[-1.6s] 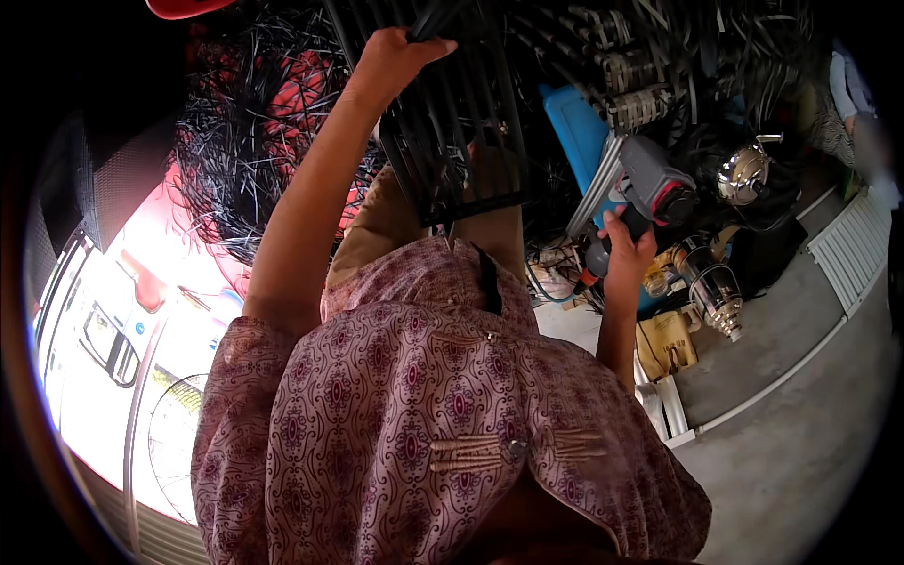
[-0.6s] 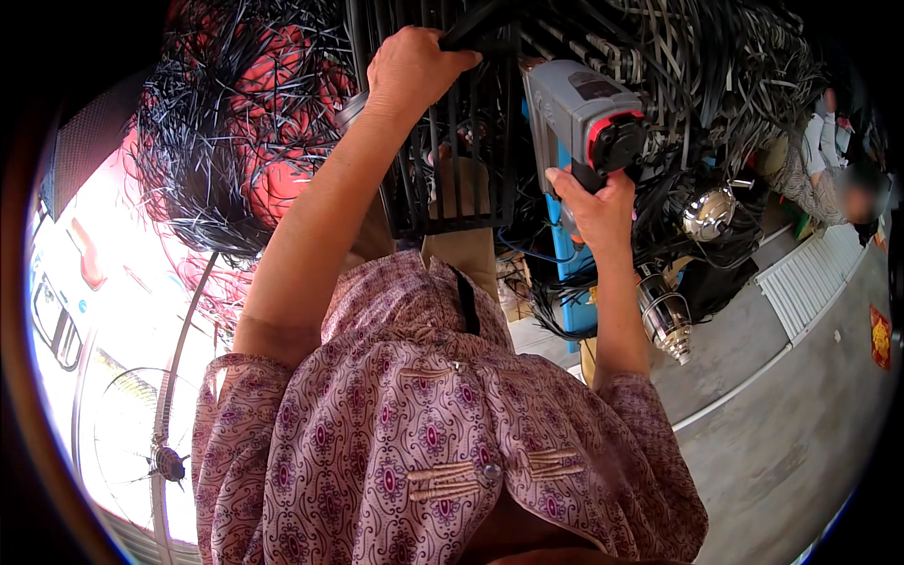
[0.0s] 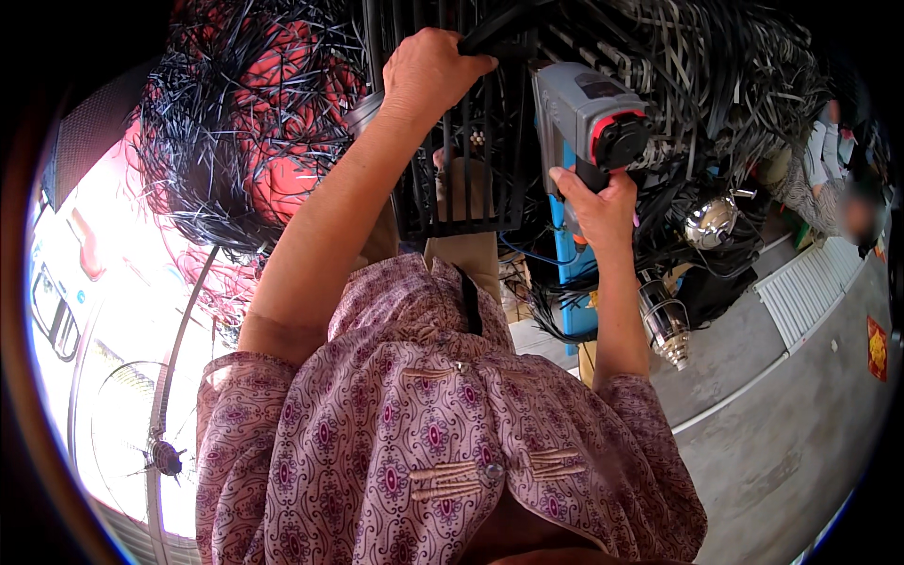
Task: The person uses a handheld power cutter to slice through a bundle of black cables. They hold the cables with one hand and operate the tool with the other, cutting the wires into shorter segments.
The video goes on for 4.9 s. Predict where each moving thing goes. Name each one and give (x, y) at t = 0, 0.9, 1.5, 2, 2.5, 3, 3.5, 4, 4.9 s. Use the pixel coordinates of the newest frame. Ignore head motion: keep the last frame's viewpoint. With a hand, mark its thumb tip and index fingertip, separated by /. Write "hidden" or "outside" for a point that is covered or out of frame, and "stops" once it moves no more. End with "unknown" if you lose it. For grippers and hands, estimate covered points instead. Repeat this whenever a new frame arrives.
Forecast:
gray and red pneumatic staple gun: (588, 127) (590, 134) (578, 133) (561, 135) (551, 137) (548, 134) (548, 133) (543, 134) (552, 131)
bundle of black plastic strips: (476, 38) (473, 36) (453, 21) (451, 20) (479, 37) (474, 27) (489, 28) stops
left hand: (490, 64)/(460, 60) (492, 64)/(465, 60) (478, 54)/(451, 59) (478, 55)/(454, 57) (492, 64)/(456, 44) (478, 48)/(459, 35) (504, 54)/(477, 39) (501, 59)/(470, 44) (502, 59)/(468, 45)
right hand: (557, 170)/(572, 164) (557, 176)/(573, 171) (547, 175)/(561, 174) (534, 180)/(550, 187) (529, 183)/(540, 182) (525, 180)/(536, 179) stops

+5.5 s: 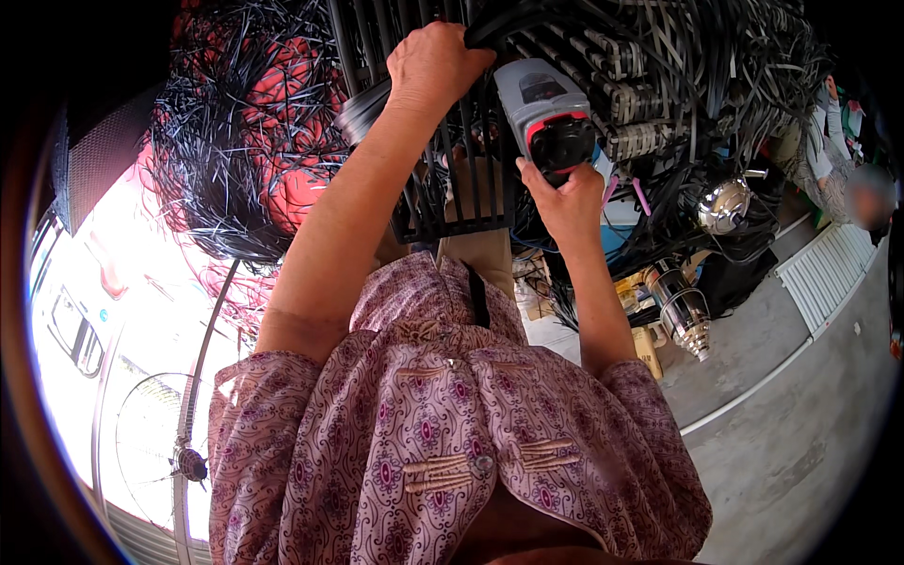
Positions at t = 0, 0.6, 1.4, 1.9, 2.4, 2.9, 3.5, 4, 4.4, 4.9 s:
gray and red pneumatic staple gun: (547, 120) (582, 155) (556, 151) (574, 145) (568, 123) (568, 120) (563, 115) (590, 134) (560, 126) (536, 120)
bundle of black plastic strips: (482, 31) (426, 19) (434, 32) (426, 30) (428, 32) (428, 32) (428, 32) (399, 25) (459, 27) (470, 28)
left hand: (491, 59)/(458, 47) (456, 34)/(455, 32) (453, 54)/(434, 59) (453, 45)/(429, 44) (453, 48)/(430, 45) (455, 48)/(433, 47) (455, 49)/(433, 48) (435, 40)/(422, 56) (495, 60)/(437, 32) (484, 65)/(440, 31)
right hand: (522, 162)/(538, 166) (547, 181)/(556, 186) (523, 181)/(530, 185) (535, 181)/(547, 183) (532, 167)/(551, 160) (532, 164)/(551, 157) (538, 161)/(558, 156) (553, 163)/(568, 167) (527, 147)/(538, 144) (501, 148)/(518, 135)

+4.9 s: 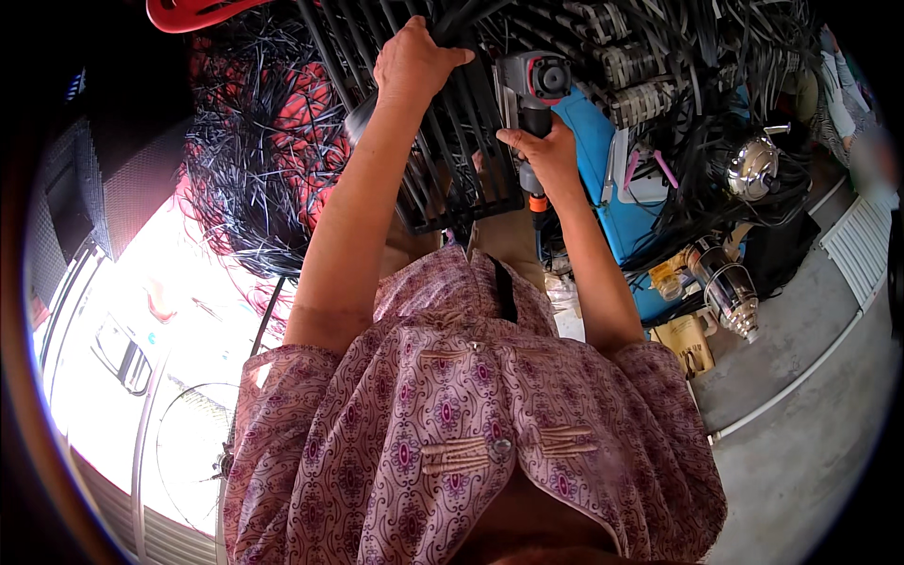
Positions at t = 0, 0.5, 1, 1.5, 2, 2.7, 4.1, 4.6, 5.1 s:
gray and red pneumatic staple gun: (531, 102) (534, 89) (529, 87) (526, 82) (525, 84) (529, 85) (528, 84) (531, 94) (520, 94)
bundle of black plastic strips: (448, 27) (394, 9) (204, 116) (409, 34) (407, 34) (436, 35) stops
left hand: (468, 58)/(423, 35) (421, 23)/(422, 36) (233, 123)/(234, 137) (436, 55)/(412, 73) (436, 52)/(406, 64) (458, 51)/(435, 48) (451, 54)/(426, 46) stops
right hand: (502, 134)/(518, 120) (504, 126)/(524, 115) (501, 126)/(523, 108) (497, 124)/(515, 105) (495, 125)/(512, 106) (495, 124)/(515, 105) (501, 118)/(518, 108) (513, 144)/(528, 136) (507, 147)/(520, 132)

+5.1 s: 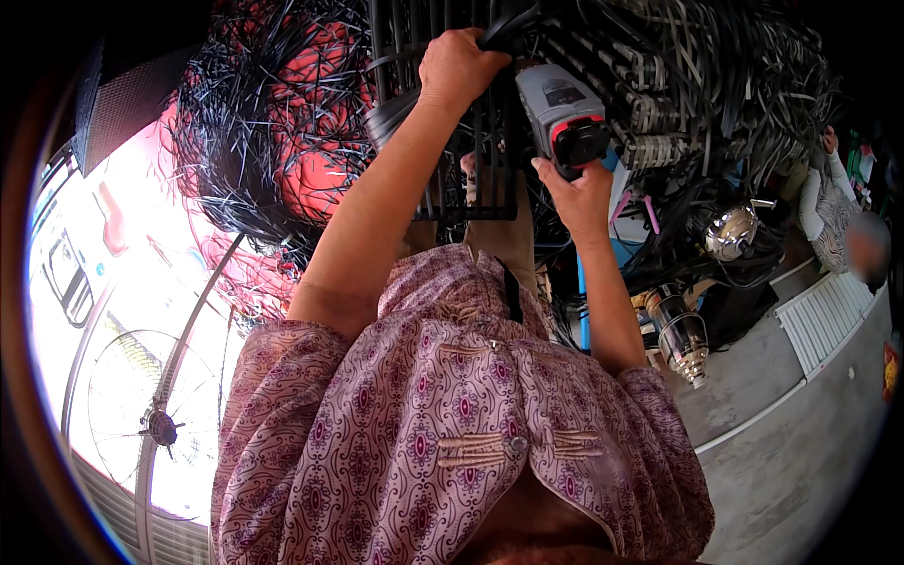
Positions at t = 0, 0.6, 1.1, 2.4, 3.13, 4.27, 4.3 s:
gray and red pneumatic staple gun: (562, 119) (558, 101) (593, 159) (573, 148) (576, 145) stops
bundle of black plastic strips: (496, 34) (490, 32) (463, 22) (461, 20) (477, 37) (488, 60) (488, 62)
left hand: (505, 57)/(484, 43) (505, 53)/(484, 35) (495, 42)/(486, 50) (494, 42)/(491, 45) (503, 72)/(495, 65) (503, 81)/(491, 81) (503, 83)/(493, 81)
right hand: (537, 163)/(551, 153) (536, 142)/(559, 131) (559, 186)/(571, 181) (537, 172)/(553, 166) (541, 168)/(556, 156) (540, 165)/(554, 163) (539, 166)/(553, 163)

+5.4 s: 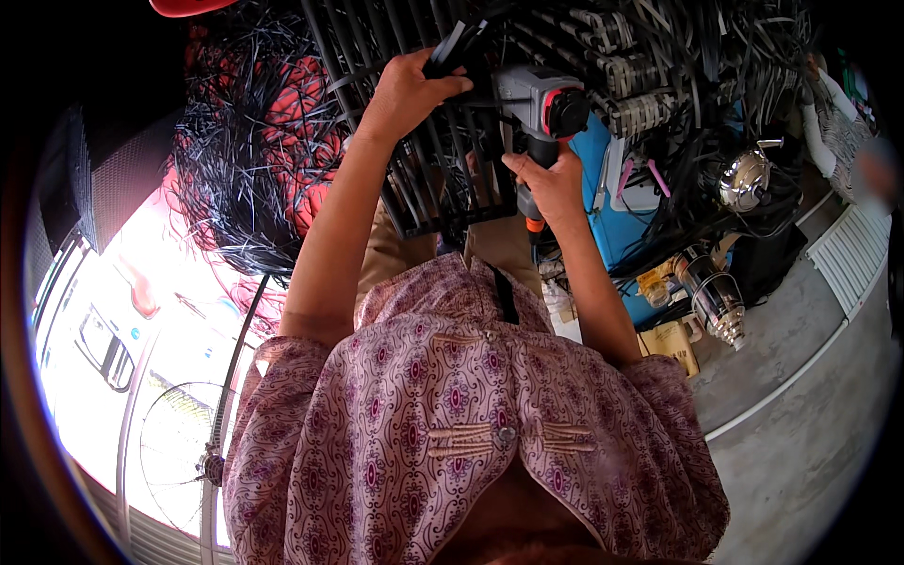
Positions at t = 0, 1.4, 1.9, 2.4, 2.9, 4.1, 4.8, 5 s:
gray and red pneumatic staple gun: (538, 119) (540, 117) (535, 118) (536, 117) (527, 116) (541, 104) (526, 95) (556, 112)
bundle of black plastic strips: (445, 54) (433, 43) (427, 38) (435, 32) (443, 25) stops
left hand: (468, 83)/(455, 70) (454, 73)/(436, 67) (448, 68)/(424, 61) (455, 65)/(430, 61) (463, 63)/(435, 59) stops
right hand: (507, 158)/(523, 149) (515, 156)/(528, 148) (515, 167)/(528, 162) (516, 163)/(529, 159) (516, 161)/(532, 156) (526, 154)/(540, 136) (522, 145)/(541, 126) (527, 156)/(546, 140)

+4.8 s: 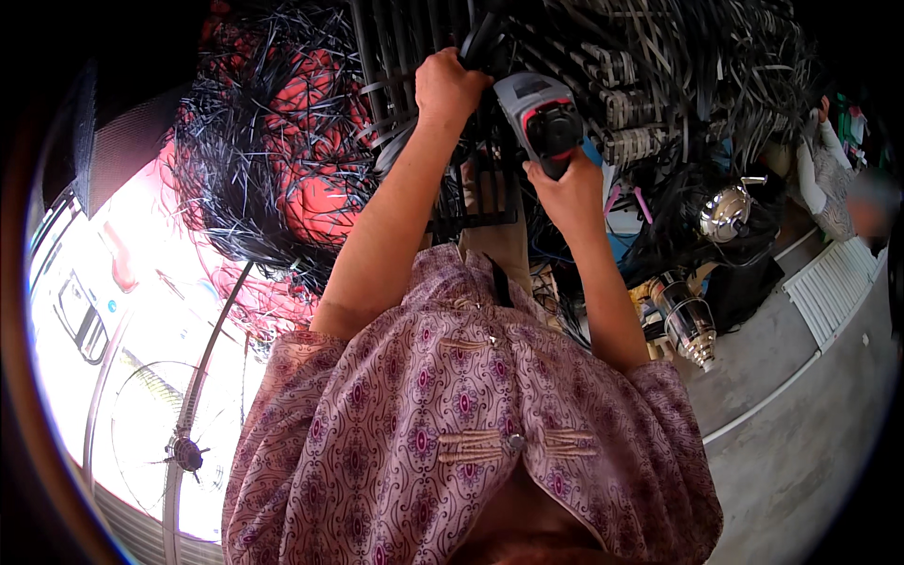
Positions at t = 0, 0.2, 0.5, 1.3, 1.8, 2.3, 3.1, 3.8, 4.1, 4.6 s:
gray and red pneumatic staple gun: (541, 121) (565, 139) (674, 124) (677, 90) stops
bundle of black plastic strips: (477, 44) (477, 48) (468, 47) (474, 50) (473, 53) (468, 53) (472, 61) (463, 66) stops
left hand: (487, 80)/(464, 68) (489, 85)/(466, 75) (483, 84)/(465, 74) (492, 83)/(472, 75) (491, 85)/(474, 76) (486, 85)/(470, 79) (489, 86)/(466, 83) (472, 88)/(450, 81) stops
right hand: (530, 165)/(549, 150) (534, 175)/(551, 163) (653, 140)/(684, 120) (506, 90)/(497, 81) (506, 89)/(500, 86) (507, 92)/(501, 91) (502, 88)/(499, 93) (498, 91)/(491, 97) stops

